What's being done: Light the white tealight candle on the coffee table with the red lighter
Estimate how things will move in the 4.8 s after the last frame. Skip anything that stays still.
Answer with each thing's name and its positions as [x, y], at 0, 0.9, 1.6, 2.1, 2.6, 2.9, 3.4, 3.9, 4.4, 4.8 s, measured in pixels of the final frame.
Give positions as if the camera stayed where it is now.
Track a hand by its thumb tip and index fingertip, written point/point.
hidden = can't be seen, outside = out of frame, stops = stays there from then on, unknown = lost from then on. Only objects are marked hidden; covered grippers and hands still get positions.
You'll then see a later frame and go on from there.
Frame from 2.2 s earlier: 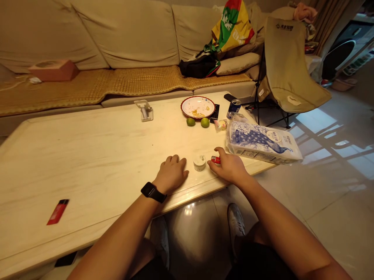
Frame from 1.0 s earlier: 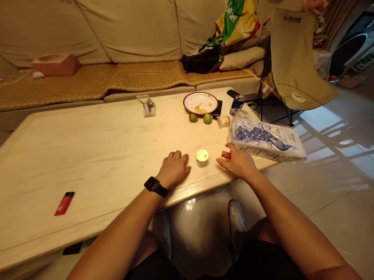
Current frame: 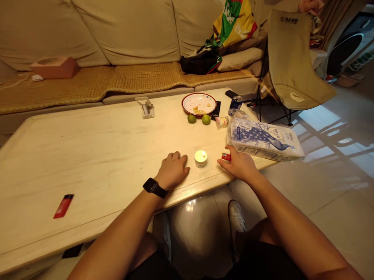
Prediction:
red lighter: [227, 157] [225, 157] [215, 156] [210, 156] [212, 156] [211, 157] [211, 157] [211, 156] [217, 156] [217, 157]
right hand: [219, 160]/[226, 148] [219, 160]/[225, 148] [210, 157]/[214, 147] [206, 157]/[210, 145] [205, 157]/[212, 145] [206, 157]/[211, 145] [205, 157]/[211, 145] [206, 158]/[211, 145] [208, 160]/[217, 146] [209, 161]/[217, 148]

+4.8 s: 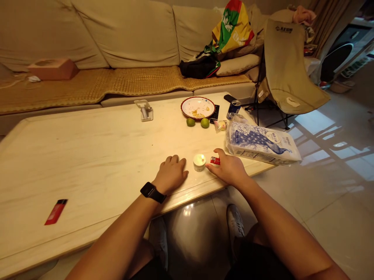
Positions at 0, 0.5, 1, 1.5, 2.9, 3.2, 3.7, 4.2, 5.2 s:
red lighter: [216, 161] [217, 161] [214, 161] [210, 160] [221, 159] [227, 161] [226, 164] [223, 166] [212, 161]
right hand: [207, 165]/[215, 152] [209, 164]/[216, 152] [208, 162]/[213, 151] [205, 160]/[209, 149] [211, 164]/[221, 150] [218, 167]/[226, 153] [219, 168]/[226, 156] [216, 171]/[221, 158] [206, 162]/[211, 151]

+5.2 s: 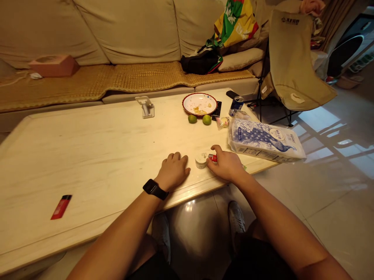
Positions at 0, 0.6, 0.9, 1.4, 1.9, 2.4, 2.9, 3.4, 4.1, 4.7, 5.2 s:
red lighter: [214, 158] [211, 157] [224, 154] [234, 156] [230, 157] [222, 156] [213, 157] [211, 157] [226, 168] [224, 173] [223, 174]
right hand: [209, 159]/[213, 148] [206, 158]/[211, 146] [213, 158]/[224, 145] [224, 159]/[234, 147] [221, 160]/[231, 148] [214, 160]/[222, 148] [208, 157]/[213, 146] [207, 158]/[212, 145] [219, 173]/[225, 163] [220, 179]/[224, 169] [220, 181]/[224, 170]

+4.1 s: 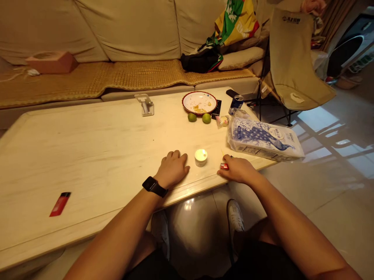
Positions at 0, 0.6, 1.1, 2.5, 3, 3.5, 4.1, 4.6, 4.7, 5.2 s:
red lighter: [225, 166] [223, 171] [222, 173] [214, 156] [212, 155] [219, 155] [222, 165] [221, 165] [221, 166] [227, 166]
right hand: [219, 172]/[225, 162] [219, 177]/[224, 167] [220, 180]/[223, 169] [209, 158]/[214, 147] [207, 157]/[212, 144] [211, 159]/[219, 147] [217, 170]/[222, 162] [217, 170]/[221, 162] [218, 171]/[222, 163] [227, 170]/[229, 167]

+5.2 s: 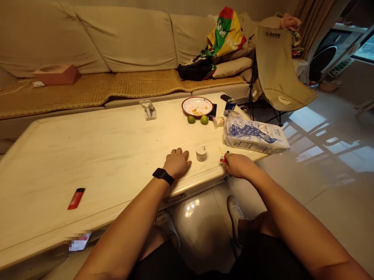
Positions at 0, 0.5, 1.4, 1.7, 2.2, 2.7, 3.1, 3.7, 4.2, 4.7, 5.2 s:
red lighter: [224, 159] [225, 155] [217, 153] [219, 152] [210, 151] [212, 149] [221, 161] [220, 163] [213, 151] [209, 150] [220, 152]
right hand: [224, 163]/[226, 161] [226, 158]/[227, 156] [211, 155]/[216, 153] [212, 153]/[217, 148] [206, 152]/[210, 143] [206, 151]/[213, 143] [215, 166]/[221, 160] [216, 167]/[221, 161] [208, 151]/[213, 144] [206, 152]/[210, 142] [212, 157]/[220, 149]

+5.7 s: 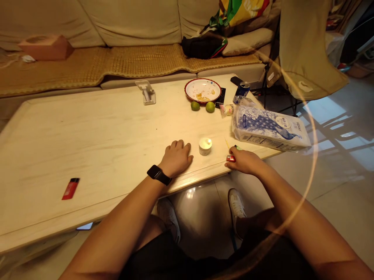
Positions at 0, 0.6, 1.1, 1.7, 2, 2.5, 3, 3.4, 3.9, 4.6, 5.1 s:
red lighter: [231, 159] [229, 158] [228, 158] [220, 145] [216, 144] [215, 144] [230, 154] [233, 158] [233, 158] [223, 146] [215, 144]
right hand: [226, 164]/[231, 155] [226, 165]/[230, 155] [226, 164]/[229, 155] [214, 145]/[221, 139] [211, 145]/[217, 136] [210, 145]/[215, 135] [223, 160]/[231, 152] [228, 164]/[234, 157] [228, 164]/[234, 157] [218, 147]/[223, 141] [210, 145]/[216, 136]

